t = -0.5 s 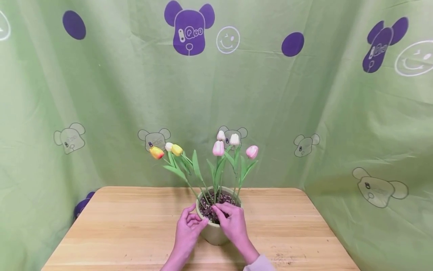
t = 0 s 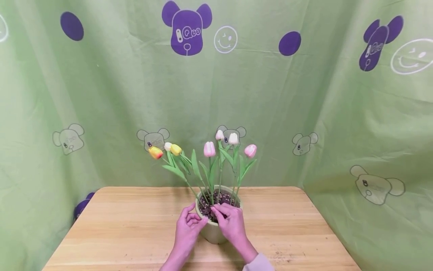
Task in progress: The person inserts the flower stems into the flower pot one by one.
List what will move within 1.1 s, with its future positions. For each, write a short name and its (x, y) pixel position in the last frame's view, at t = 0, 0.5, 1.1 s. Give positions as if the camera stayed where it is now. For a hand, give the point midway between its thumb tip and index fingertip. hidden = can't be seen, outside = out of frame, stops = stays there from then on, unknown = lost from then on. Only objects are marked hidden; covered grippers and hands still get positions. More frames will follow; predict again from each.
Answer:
pink tulip stem: (210, 168) (208, 165) (223, 166)

